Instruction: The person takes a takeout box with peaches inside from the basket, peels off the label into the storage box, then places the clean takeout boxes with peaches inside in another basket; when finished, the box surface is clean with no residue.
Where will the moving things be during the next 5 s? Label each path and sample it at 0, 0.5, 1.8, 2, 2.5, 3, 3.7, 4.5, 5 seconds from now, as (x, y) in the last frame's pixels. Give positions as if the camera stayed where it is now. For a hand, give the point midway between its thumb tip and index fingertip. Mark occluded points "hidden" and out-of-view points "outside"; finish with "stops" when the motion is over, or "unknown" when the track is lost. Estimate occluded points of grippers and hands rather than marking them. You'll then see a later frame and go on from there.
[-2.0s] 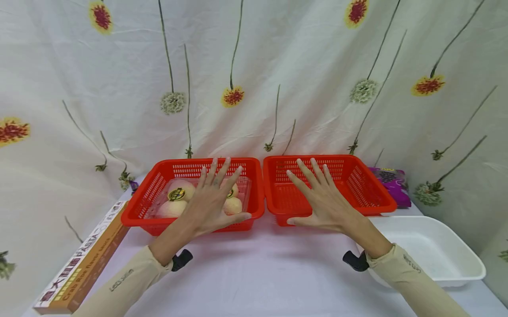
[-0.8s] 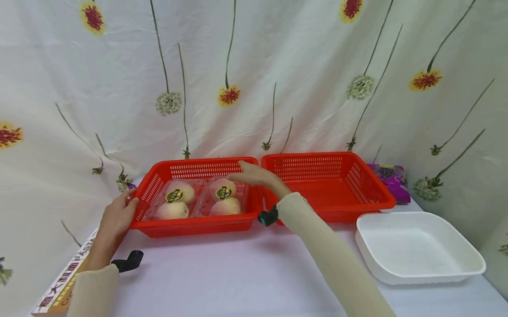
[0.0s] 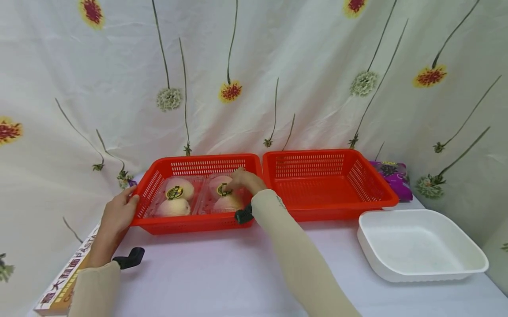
clear plastic box of two peaches: (223, 195) (220, 191) (268, 249) (269, 258) (269, 256) (271, 256) (270, 248) stops
round black and yellow label: (224, 189) (217, 189) (276, 246) (276, 253) (273, 246) (273, 246) (274, 238) stops
left hand: (128, 188) (128, 188) (128, 186) (128, 187) (129, 186) (128, 187) (128, 186) (246, 242) (245, 241)
right hand: (221, 181) (222, 178) (244, 220) (243, 229) (244, 230) (263, 237) (266, 229) (268, 234) (265, 235)

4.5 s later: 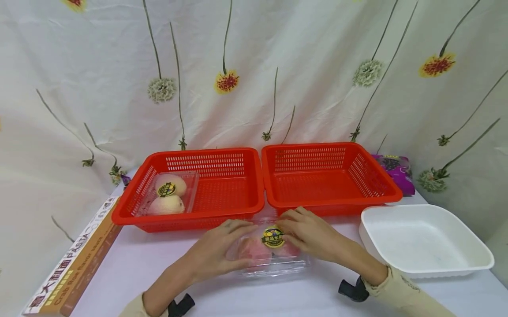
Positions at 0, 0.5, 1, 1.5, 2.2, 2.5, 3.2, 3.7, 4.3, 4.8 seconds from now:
round black and yellow label: (273, 237) (272, 238) (273, 237) (297, 220) (381, 229) (387, 238) (385, 242) stops
right hand: (268, 233) (264, 234) (263, 231) (289, 215) (368, 221) (375, 232) (372, 230) (352, 217) (289, 224) (281, 226)

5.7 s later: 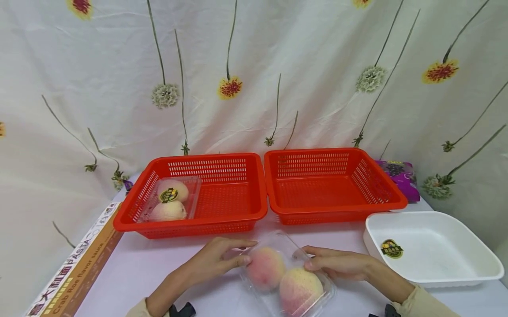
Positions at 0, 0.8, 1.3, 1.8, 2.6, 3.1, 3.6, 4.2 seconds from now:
clear plastic box of two peaches: (284, 278) (373, 215) (358, 175) (349, 180) (347, 185) stops
left hand: (244, 251) (229, 228) (230, 229) (269, 222) (273, 210) (274, 232) (141, 178) (124, 191)
right hand: (291, 259) (382, 199) (362, 170) (351, 176) (346, 170) (295, 172) (227, 165) (189, 179)

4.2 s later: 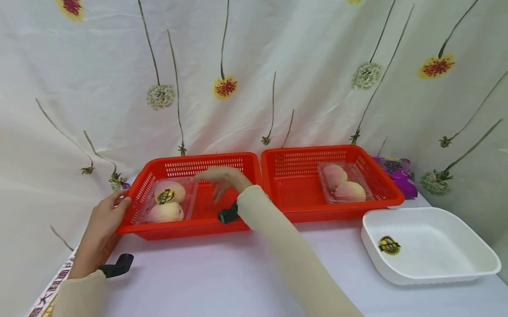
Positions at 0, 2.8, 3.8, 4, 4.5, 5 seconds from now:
clear plastic box of two peaches: (168, 201) (270, 264) (269, 261) stops
round black and yellow label: (165, 196) (272, 256) (271, 250) (271, 250) (270, 245) (269, 247)
right hand: (186, 180) (264, 232) (277, 230) (270, 236) (264, 240) (260, 240)

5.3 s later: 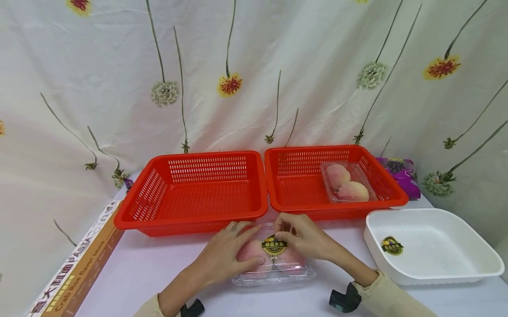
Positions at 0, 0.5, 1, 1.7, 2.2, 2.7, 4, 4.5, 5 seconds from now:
clear plastic box of two peaches: (273, 255) (273, 254) (273, 253) (274, 253) (274, 253) (273, 255) (303, 278) (370, 274) (382, 184)
round black and yellow label: (275, 245) (322, 222) (406, 227) (417, 243) stops
left hand: (253, 240) (253, 241) (253, 240) (253, 241) (253, 241) (254, 242) (259, 243) (269, 217) (271, 211)
right hand: (266, 236) (316, 214) (395, 219) (405, 235) (396, 229) (309, 231) (324, 266) (383, 249) (397, 175)

